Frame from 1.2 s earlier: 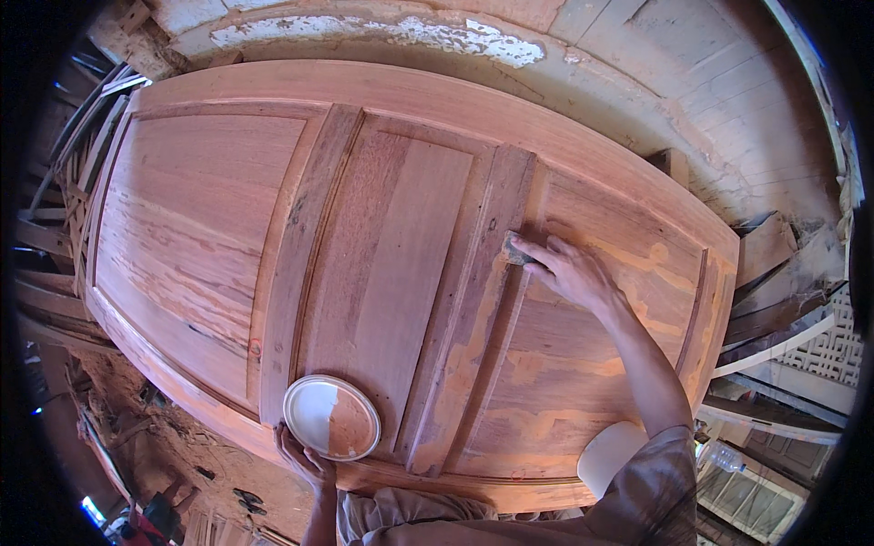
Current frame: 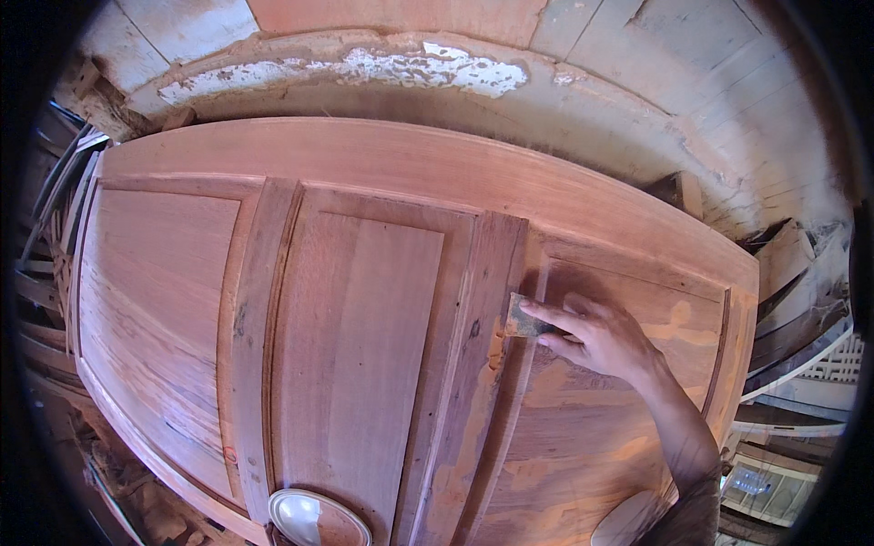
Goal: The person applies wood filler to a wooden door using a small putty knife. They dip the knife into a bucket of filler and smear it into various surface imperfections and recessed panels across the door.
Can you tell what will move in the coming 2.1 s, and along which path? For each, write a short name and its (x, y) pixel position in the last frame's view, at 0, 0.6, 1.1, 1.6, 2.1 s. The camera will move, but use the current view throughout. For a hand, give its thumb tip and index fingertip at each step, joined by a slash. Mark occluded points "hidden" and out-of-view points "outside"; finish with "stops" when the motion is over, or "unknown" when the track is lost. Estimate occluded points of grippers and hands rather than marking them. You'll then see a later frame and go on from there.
small putty knife: (524, 317) (531, 288) (523, 264) (555, 247) (522, 246)
right hand: (545, 341)/(524, 303) (546, 310)/(529, 278) (546, 288)/(528, 255) (564, 266)/(550, 231) (533, 269)/(527, 245)

